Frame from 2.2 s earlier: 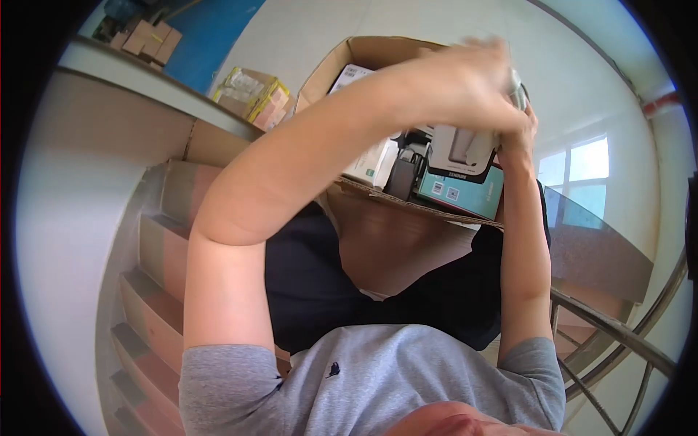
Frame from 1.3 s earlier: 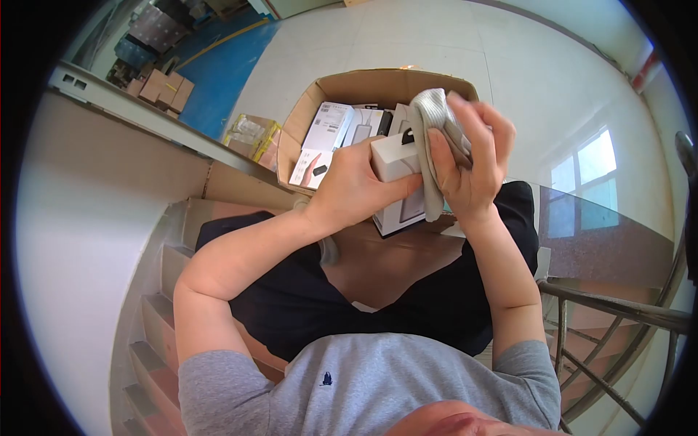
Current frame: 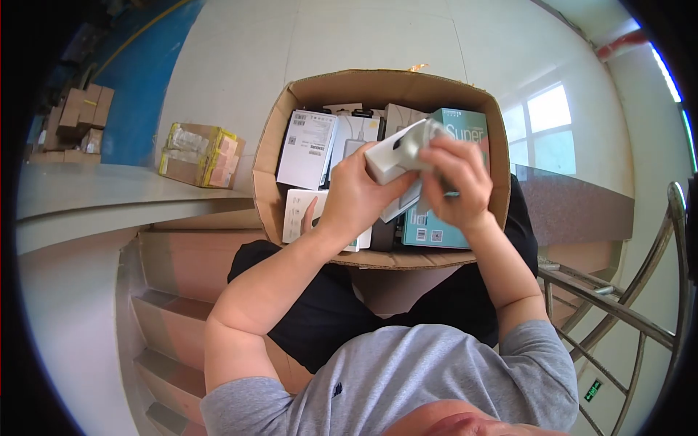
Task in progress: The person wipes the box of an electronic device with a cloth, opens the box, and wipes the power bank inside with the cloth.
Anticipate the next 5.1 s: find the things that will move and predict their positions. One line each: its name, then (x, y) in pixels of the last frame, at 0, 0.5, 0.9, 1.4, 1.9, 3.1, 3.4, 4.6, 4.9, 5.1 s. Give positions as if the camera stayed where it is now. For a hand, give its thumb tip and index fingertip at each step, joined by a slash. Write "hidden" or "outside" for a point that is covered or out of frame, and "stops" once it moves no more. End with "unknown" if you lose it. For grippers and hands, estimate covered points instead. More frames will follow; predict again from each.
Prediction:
pale grey-green cloth: (423, 144) (446, 151) (442, 148) (418, 168) (406, 171) (418, 147) (428, 138) (457, 134) (408, 153) (436, 129)
white and black power bank box with hang tab: (396, 163) (403, 165) (396, 166) (406, 166) (410, 171) (396, 184) (399, 184) (406, 157) (406, 147) (409, 172)
left hand: (409, 182)/(397, 159) (411, 187)/(399, 159) (405, 189)/(397, 158) (413, 191)/(402, 162) (407, 191)/(397, 162) (394, 133)/(380, 150) (385, 131)/(371, 156) (412, 169)/(399, 152) (410, 178)/(392, 160) (418, 178)/(403, 162)
right hand: (427, 168)/(422, 154) (429, 175)/(424, 160) (433, 173)/(427, 159) (419, 191)/(413, 178) (419, 182)/(411, 171) (410, 169)/(405, 150) (415, 162)/(412, 141) (439, 138)/(451, 115) (403, 175)/(405, 151) (429, 151)/(431, 129)

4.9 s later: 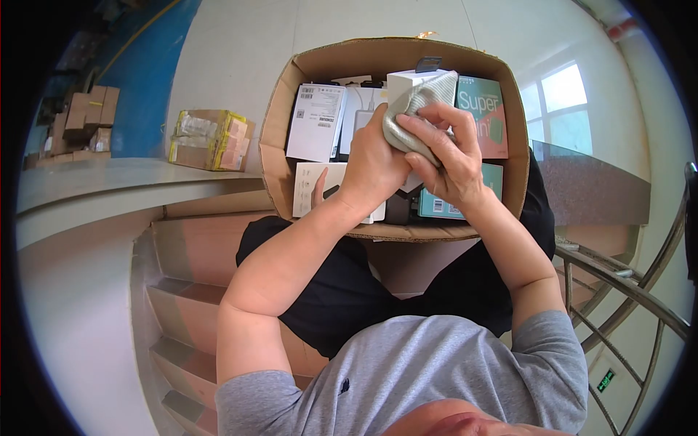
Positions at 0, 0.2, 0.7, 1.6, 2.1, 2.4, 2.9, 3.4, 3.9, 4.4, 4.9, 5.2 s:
pale grey-green cloth: (419, 111) (447, 88) (423, 108) (413, 127) (438, 112) (450, 118) (468, 104) (497, 103) (472, 115) (470, 128) (457, 112) (409, 146)
white and black power bank box with hang tab: (417, 109) (421, 135) (395, 101) (373, 100) (379, 98) (383, 89) (422, 128) (430, 131) (432, 140) (432, 122) (410, 147) (374, 121)
left hand: (423, 141)/(404, 124) (431, 139)/(415, 125) (388, 92)/(392, 100) (344, 84)/(371, 93) (346, 87)/(380, 96) (346, 78)/(379, 94) (401, 85)/(417, 113) (414, 88)/(420, 125) (466, 140)/(438, 92) (449, 169)/(429, 92) (395, 100)/(412, 95) (336, 68)/(380, 71)
right hand: (415, 135)/(415, 108) (441, 111)/(442, 88) (417, 134)/(411, 112) (419, 147)/(416, 131) (423, 143)/(418, 132) (435, 144)/(434, 128) (459, 123)/(463, 100) (465, 121)/(477, 93) (449, 132)/(464, 100) (460, 139)/(459, 114) (444, 128)/(447, 101) (405, 183)/(403, 154)

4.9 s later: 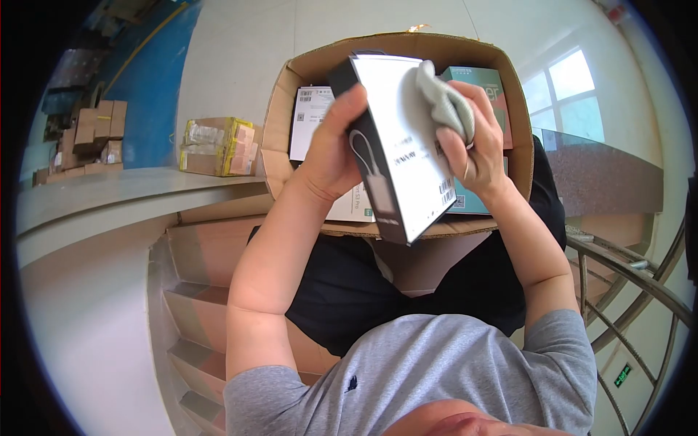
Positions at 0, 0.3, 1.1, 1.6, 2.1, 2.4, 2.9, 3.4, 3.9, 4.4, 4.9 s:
pale grey-green cloth: (445, 104) (397, 143) (454, 125) (468, 134) (430, 211) (457, 200) hidden hidden hidden hidden (446, 124)
white and black power bank box with hang tab: (398, 144) (364, 120) (386, 125) (389, 127) (412, 132) (425, 126) (423, 135) (422, 139) (414, 145) (450, 103) (403, 122)
left hand: (374, 98)/(400, 91) (318, 72)/(368, 69) (338, 68)/(367, 82) (328, 61)/(373, 84) (380, 76)/(363, 61) (437, 120)/(371, 63) (402, 86)/(380, 70) (377, 88)/(404, 96) (371, 103)/(381, 107) (367, 90)/(400, 95) (340, 66)/(410, 75)
right hand: (433, 121)/(434, 93) (395, 181)/(391, 151) (443, 100)/(436, 97) (449, 116)/(443, 98) (439, 116)/(409, 114) (432, 132)/(410, 118) (432, 154)/(411, 104) (432, 166)/(416, 104) (421, 173)/(408, 103) (429, 140)/(432, 73) (414, 170)/(415, 96)

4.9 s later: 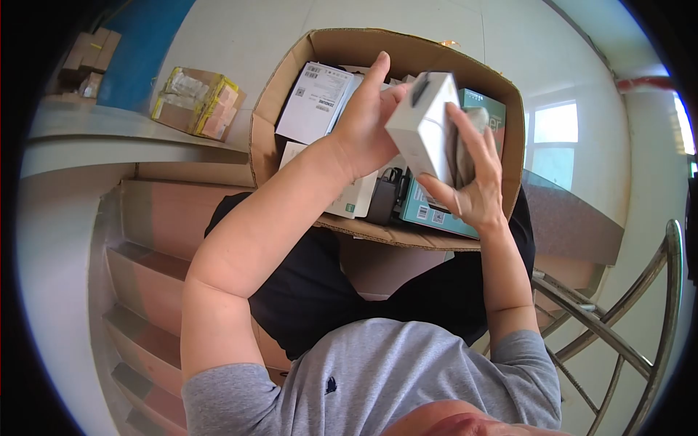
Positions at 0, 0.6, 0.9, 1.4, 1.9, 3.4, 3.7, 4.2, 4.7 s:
pale grey-green cloth: (467, 144) (435, 206) (467, 204) (464, 200) (461, 195) hidden hidden hidden hidden
white and black power bank box with hang tab: (425, 129) (434, 128) (442, 125) (441, 120) (435, 117) (436, 148) (433, 151) (433, 156) (447, 156)
left hand: (388, 53)/(442, 86) (449, 159)/(413, 86) (439, 185)/(446, 111) (433, 180)/(455, 132) (434, 179)/(461, 125) (446, 144)/(404, 84) (446, 143)/(404, 88) (439, 147)/(420, 90) (444, 146)/(420, 91)
right hand: (421, 178)/(447, 108) (479, 111)/(436, 100) (493, 111)/(449, 97) (480, 118)/(440, 106) (459, 140)/(437, 114) (462, 155)/(437, 125) (452, 161)/(432, 126) (444, 170)/(435, 120) (458, 171)/(446, 123)

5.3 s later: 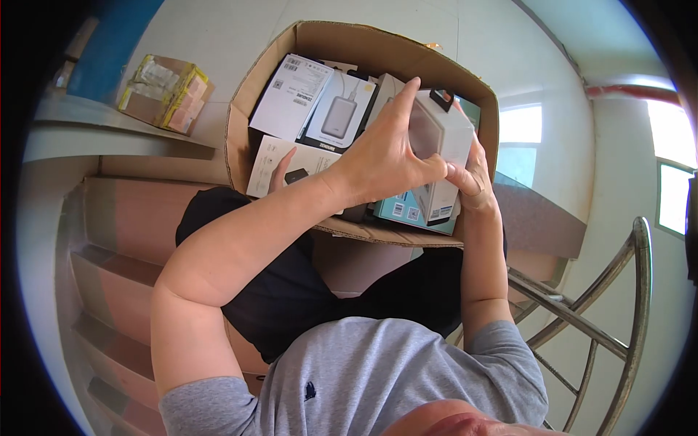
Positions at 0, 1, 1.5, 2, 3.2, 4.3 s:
pale grey-green cloth: hidden (477, 96) (461, 128) (443, 138) (436, 130) (456, 118)
white and black power bank box with hang tab: (438, 153) (447, 141) (434, 170) (433, 177) (418, 168) (441, 159)
white inner tray with teal card: hidden hidden hidden (416, 178) (399, 171) (421, 154)
left hand: (440, 161)/(420, 90) (429, 124)/(442, 104) (429, 160)/(433, 134) (421, 168)/(417, 130) (399, 156)/(398, 133) (419, 192)/(436, 117)
right hand: (438, 173)/(439, 104) (439, 217)/(466, 104) (424, 221)/(443, 136) (407, 226)/(424, 152) (396, 213)/(411, 149) (418, 185)/(437, 129)

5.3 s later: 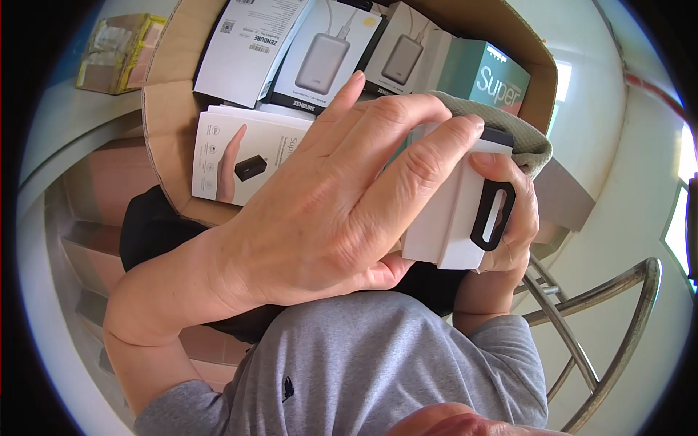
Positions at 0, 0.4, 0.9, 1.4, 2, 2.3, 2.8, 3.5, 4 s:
pale grey-green cloth: (507, 129) (523, 128) (492, 149) (519, 103) (497, 136) (487, 129) (490, 136) (496, 150) (540, 145)
white and black power bank box with hang tab: (471, 196) (478, 186) (454, 124) (557, 164) (557, 176) (553, 168) (554, 174) (561, 190) (581, 190)
white inner tray with teal card: (431, 202) (407, 162) (382, 92) (397, 97) (371, 121) (413, 143) (382, 127) (390, 125) (432, 165)
left hand: (382, 238)/(471, 127) (383, 233)/(429, 76) (395, 125)/(359, 62) (358, 71)/(348, 37) (364, 77)/(337, 29) (414, 113)/(390, 58) (393, 135)/(382, 72) (404, 147)/(369, 72) (420, 209)/(436, 95)
right hand: (427, 227)/(463, 160) (418, 231)/(487, 142) (394, 165)/(504, 79) (580, 194)/(578, 109) (603, 183)/(591, 143) (602, 177)/(590, 136) (601, 190)/(598, 165) (604, 208)/(581, 152) (607, 193)/(573, 132)

